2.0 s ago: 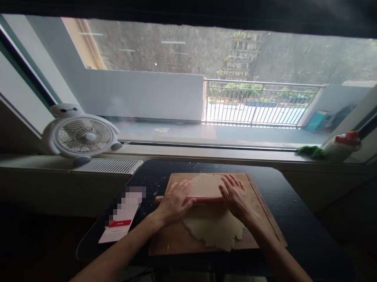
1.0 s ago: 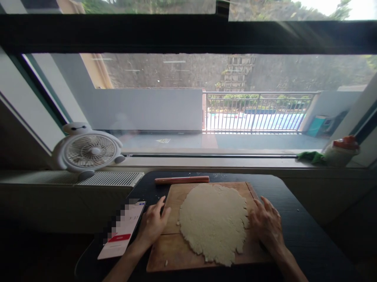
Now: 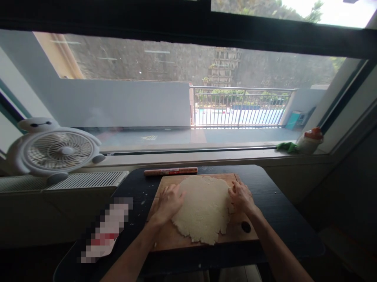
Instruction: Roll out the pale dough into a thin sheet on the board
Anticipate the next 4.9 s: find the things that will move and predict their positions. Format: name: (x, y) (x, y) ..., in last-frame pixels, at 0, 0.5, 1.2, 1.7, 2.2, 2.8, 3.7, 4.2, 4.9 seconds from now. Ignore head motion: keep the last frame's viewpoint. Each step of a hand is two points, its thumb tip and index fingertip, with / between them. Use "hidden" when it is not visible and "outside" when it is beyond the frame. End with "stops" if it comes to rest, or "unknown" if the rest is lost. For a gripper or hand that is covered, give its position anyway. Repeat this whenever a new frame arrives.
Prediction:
reddish rolling pin: (171, 172) (171, 172) (171, 172) (171, 172) (171, 172) (171, 172) (208, 150) (208, 150) (215, 153)
left hand: (184, 192)/(181, 187) (186, 182)/(182, 187) (190, 182)/(187, 186) (189, 182)/(186, 186) (189, 182)/(184, 185) (185, 178)/(186, 177) stops
right hand: (231, 189)/(232, 184) (219, 186)/(221, 188) (218, 180)/(217, 177) (215, 183)/(212, 181) (215, 184)/(211, 181) (202, 167)/(199, 167) (205, 164)/(209, 170) (204, 162)/(207, 167) (210, 165)/(212, 171)

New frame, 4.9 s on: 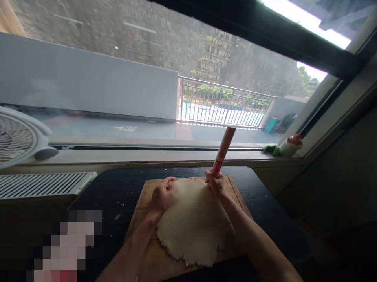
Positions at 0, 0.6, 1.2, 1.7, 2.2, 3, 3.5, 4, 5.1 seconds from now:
reddish rolling pin: (220, 158) (221, 196) (222, 197) (226, 197) (219, 207) (235, 202) stops
pale dough sheet: (191, 220) (196, 222) (196, 222) (196, 222) (196, 222) (196, 222) (199, 223) hidden (196, 221)
left hand: (175, 185)/(175, 180) (223, 173)/(223, 171) (222, 175)/(219, 171) (224, 174)/(220, 168) (192, 177)/(192, 172) (211, 181)/(208, 182) (215, 188)/(213, 186) unknown
right hand: (207, 170)/(209, 177) (238, 218)/(233, 207) (239, 224)/(233, 207) (243, 222)/(238, 208) (239, 233)/(233, 213) (249, 227)/(244, 211) stops

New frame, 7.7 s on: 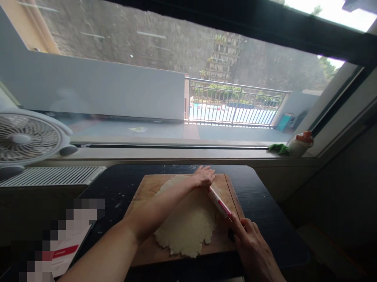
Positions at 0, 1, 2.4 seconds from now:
left hand: (214, 179)/(214, 175) (210, 178)/(209, 174) (214, 170)/(213, 169)
right hand: (239, 237)/(230, 215) (239, 238)/(233, 216) (232, 227)/(229, 208)

